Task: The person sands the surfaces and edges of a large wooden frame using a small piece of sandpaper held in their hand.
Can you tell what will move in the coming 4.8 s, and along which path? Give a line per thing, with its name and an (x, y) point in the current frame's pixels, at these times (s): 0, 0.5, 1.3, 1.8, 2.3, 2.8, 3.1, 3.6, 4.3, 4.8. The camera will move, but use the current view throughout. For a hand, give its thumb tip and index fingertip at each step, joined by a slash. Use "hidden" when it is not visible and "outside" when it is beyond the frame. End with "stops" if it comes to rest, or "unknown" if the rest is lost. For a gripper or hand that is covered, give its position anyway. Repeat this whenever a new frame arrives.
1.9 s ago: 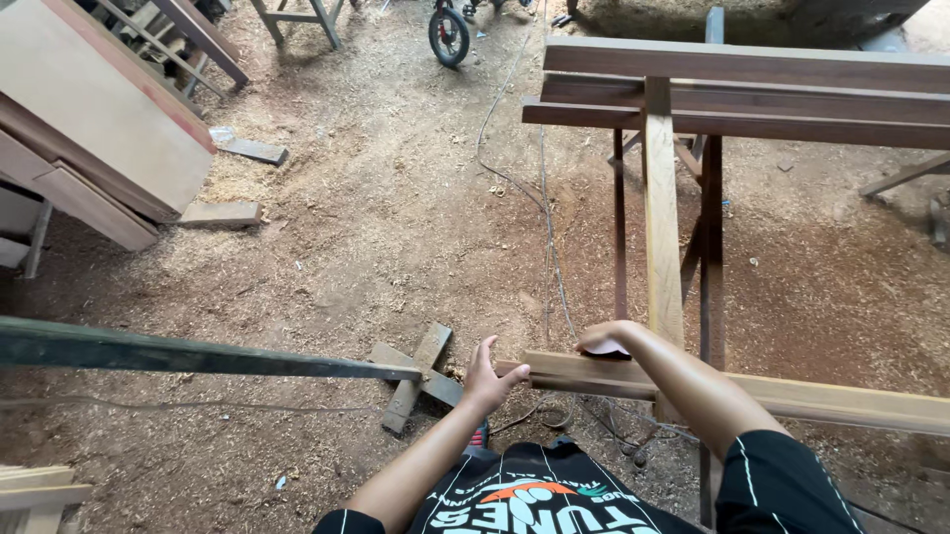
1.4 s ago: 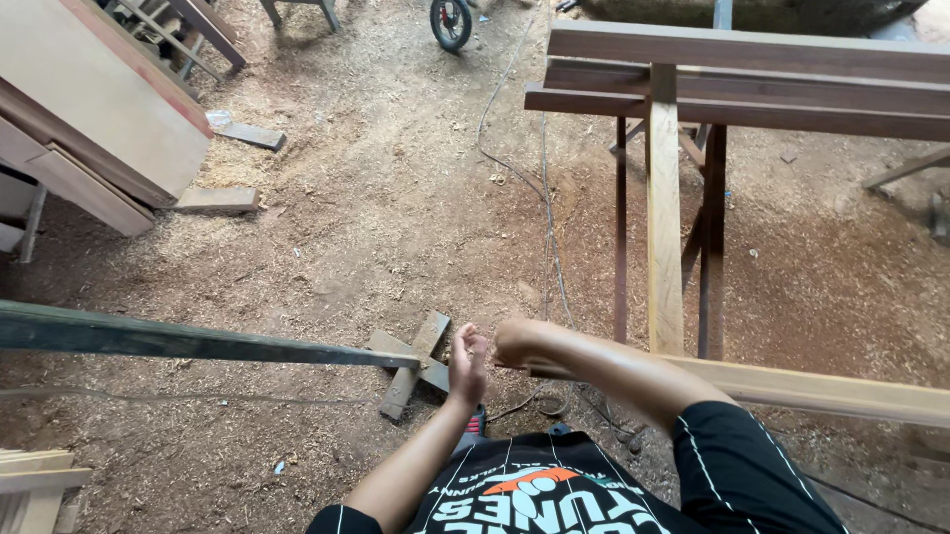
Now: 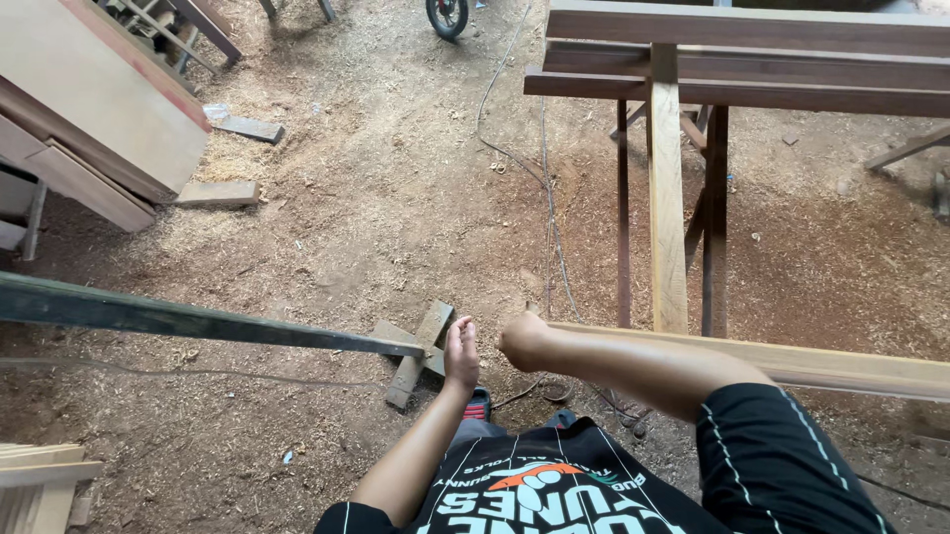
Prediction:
small piece of sandpaper: (527, 309) (508, 309) (533, 338) (604, 315) (618, 306) (572, 296) (587, 318) (572, 320) (470, 325) (439, 326)
left hand: (469, 325)/(469, 318) (469, 325)/(471, 319) (490, 301)/(490, 293) (496, 301)/(492, 300) (481, 296)/(474, 295) (474, 297)/(469, 286) (471, 296)/(469, 284) (464, 286)/(466, 286) (460, 289)/(467, 286) (461, 293)/(471, 290)
right hand: (527, 362)/(522, 350) (511, 366)/(508, 357) (498, 353)/(491, 329) (575, 319)/(579, 308) (586, 310)/(587, 312) (552, 294)/(542, 298) (563, 315)/(590, 320) (557, 319)/(556, 313) (466, 326)/(459, 311) (445, 317)/(435, 309)

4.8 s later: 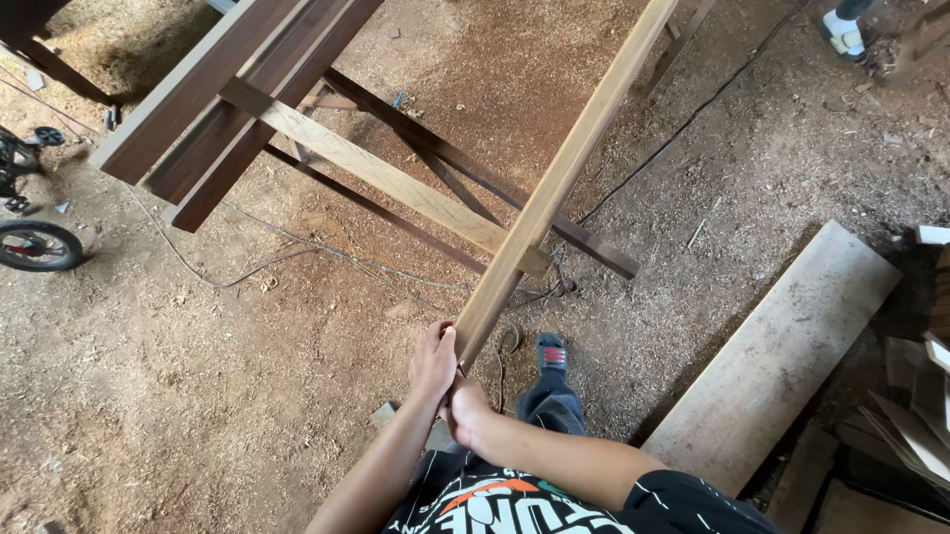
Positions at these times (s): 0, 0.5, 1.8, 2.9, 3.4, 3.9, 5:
small piece of sandpaper: (460, 371) (493, 304) (517, 225) (561, 148) (585, 117) (603, 95) (580, 129)
left hand: (449, 330)/(447, 322) (448, 331)/(451, 327) (461, 330)/(451, 325) (522, 233)/(504, 229) (523, 229)/(504, 231) (536, 231)/(508, 234) (539, 237)/(512, 232)
right hand: (455, 361)/(441, 369) (489, 332)/(487, 306) (512, 257)/(513, 262) (560, 164)/(550, 169) (582, 136)/(582, 148) (589, 106)/(602, 103) (570, 142)/(582, 153)

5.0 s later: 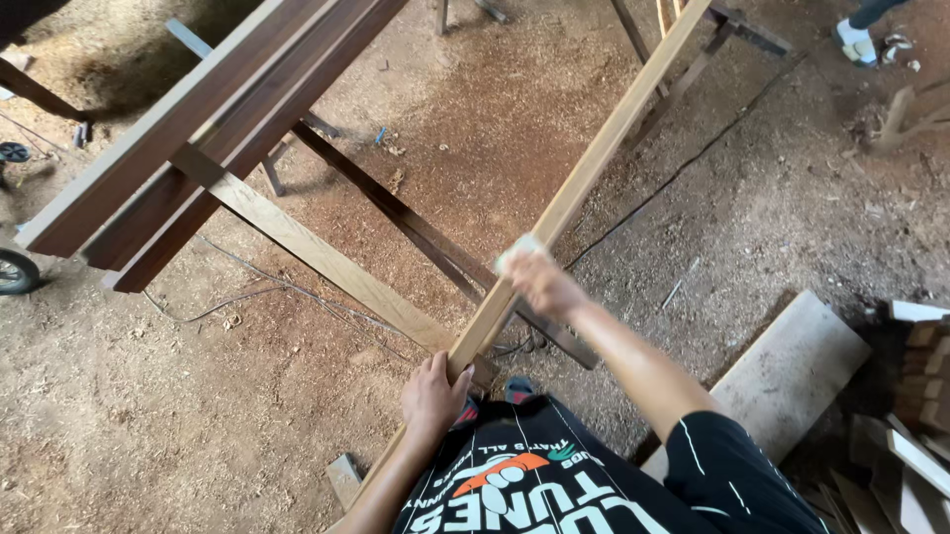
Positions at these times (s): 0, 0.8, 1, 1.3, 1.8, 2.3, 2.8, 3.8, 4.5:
small piece of sandpaper: (521, 254) (515, 237) (519, 244) (548, 190) (547, 173) (568, 160) (574, 153) (532, 207) (545, 190)
left hand: (469, 368)/(444, 354) (465, 361)/(435, 350) (463, 341)/(436, 327) (508, 254)/(489, 249) (512, 231)/(501, 244) (510, 229)/(500, 245) (513, 228)/(503, 245) (521, 226)/(513, 244) (530, 218)/(517, 231)
right hand: (510, 266)/(521, 279) (508, 245)/(514, 268) (524, 259)/(506, 262) (544, 216)/(536, 216) (548, 189)/(544, 208) (571, 175)/(559, 187) (568, 167)/(568, 180) (554, 221)/(543, 212) (558, 202)/(540, 201)

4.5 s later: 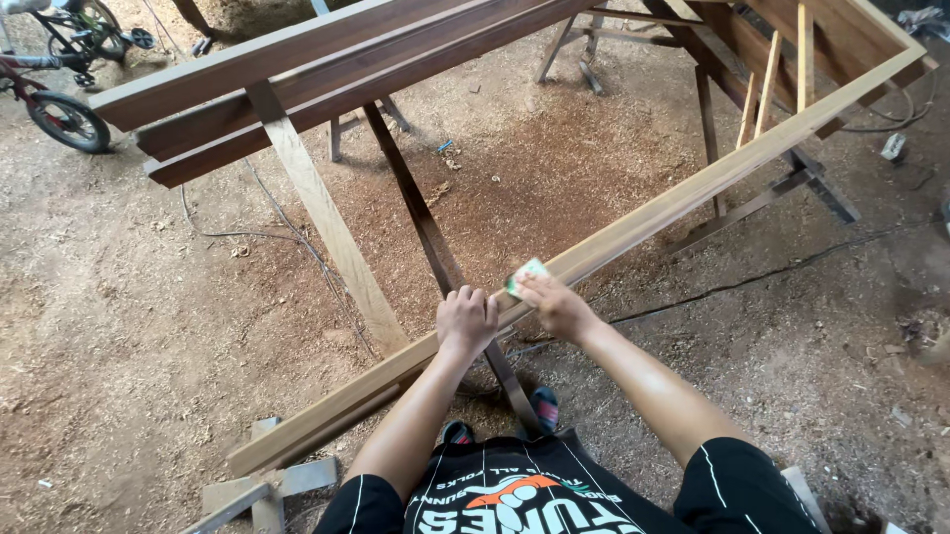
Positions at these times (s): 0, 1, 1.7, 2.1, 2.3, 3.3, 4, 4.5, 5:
small piece of sandpaper: (525, 277) (585, 242) (583, 244) (632, 218) (628, 223) hidden hidden hidden hidden
left hand: (495, 298)/(480, 303) (492, 291)/(477, 301) (491, 293)/(475, 307) (485, 298)/(470, 311) (486, 298)/(472, 313) (471, 301)/(459, 317) (487, 281)/(486, 292) (542, 249)/(541, 258) (568, 234)/(566, 231)
right hand: (532, 295)/(516, 285) (580, 258)/(563, 248) (570, 268)/(562, 256) (620, 234)/(612, 228) (607, 240)/(601, 240) (542, 262)/(558, 273) (545, 262)/(550, 270) (571, 248)/(572, 259) (584, 246)/(595, 255)

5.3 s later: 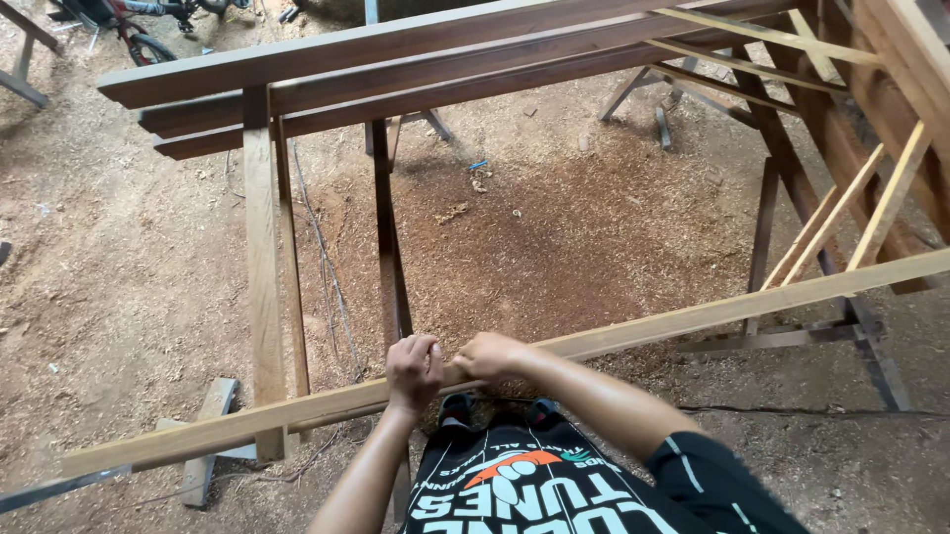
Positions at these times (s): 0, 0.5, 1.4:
left hand: (434, 346)/(435, 343) (462, 340)/(463, 335) (477, 336)/(479, 336)
right hand: (454, 361)/(465, 368) (499, 336)/(521, 353) (561, 325)/(579, 347)

